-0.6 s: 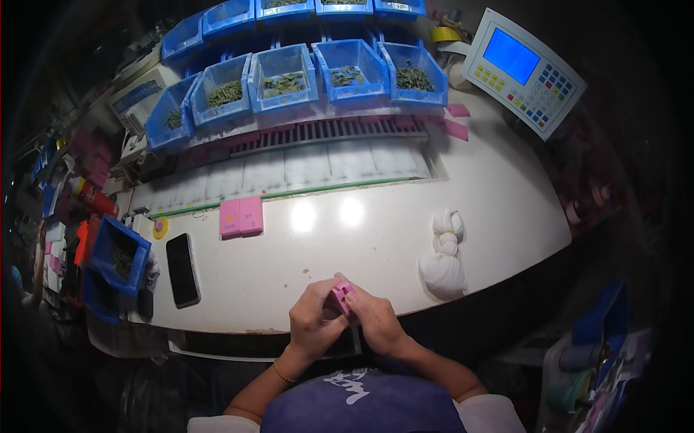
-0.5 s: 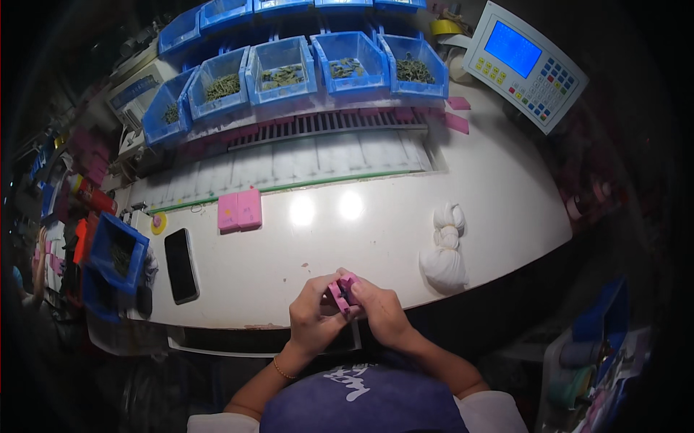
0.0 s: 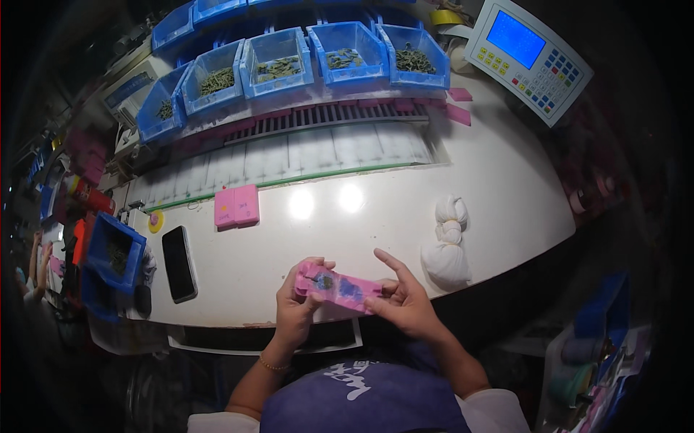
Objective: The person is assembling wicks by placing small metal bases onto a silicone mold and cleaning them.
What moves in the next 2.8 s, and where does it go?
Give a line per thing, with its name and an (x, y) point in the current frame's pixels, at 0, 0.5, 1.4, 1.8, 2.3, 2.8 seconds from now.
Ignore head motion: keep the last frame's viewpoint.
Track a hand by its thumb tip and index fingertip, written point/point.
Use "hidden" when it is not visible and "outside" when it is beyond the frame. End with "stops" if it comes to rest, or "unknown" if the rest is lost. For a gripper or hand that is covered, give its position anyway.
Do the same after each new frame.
pink silicone mold: (337, 289) (328, 302) (310, 287) (324, 291) (328, 276) (331, 290)
white knotted cloth pouch: (447, 249) (447, 249) (447, 249) (364, 274) (338, 304) (441, 262)
small olive-green molded piece with stem: (324, 283) (334, 272) (352, 252) stops
left hand: (331, 292)/(323, 265) (296, 266)/(331, 281) (286, 243)/(324, 258) (301, 246)/(338, 258) (304, 251)/(333, 262) (299, 262)/(339, 274)
right hand: (366, 302)/(375, 253) (359, 303)/(359, 266) (381, 257)/(386, 229) (385, 297)/(363, 278) (373, 332)/(342, 306) (360, 307)/(358, 276)

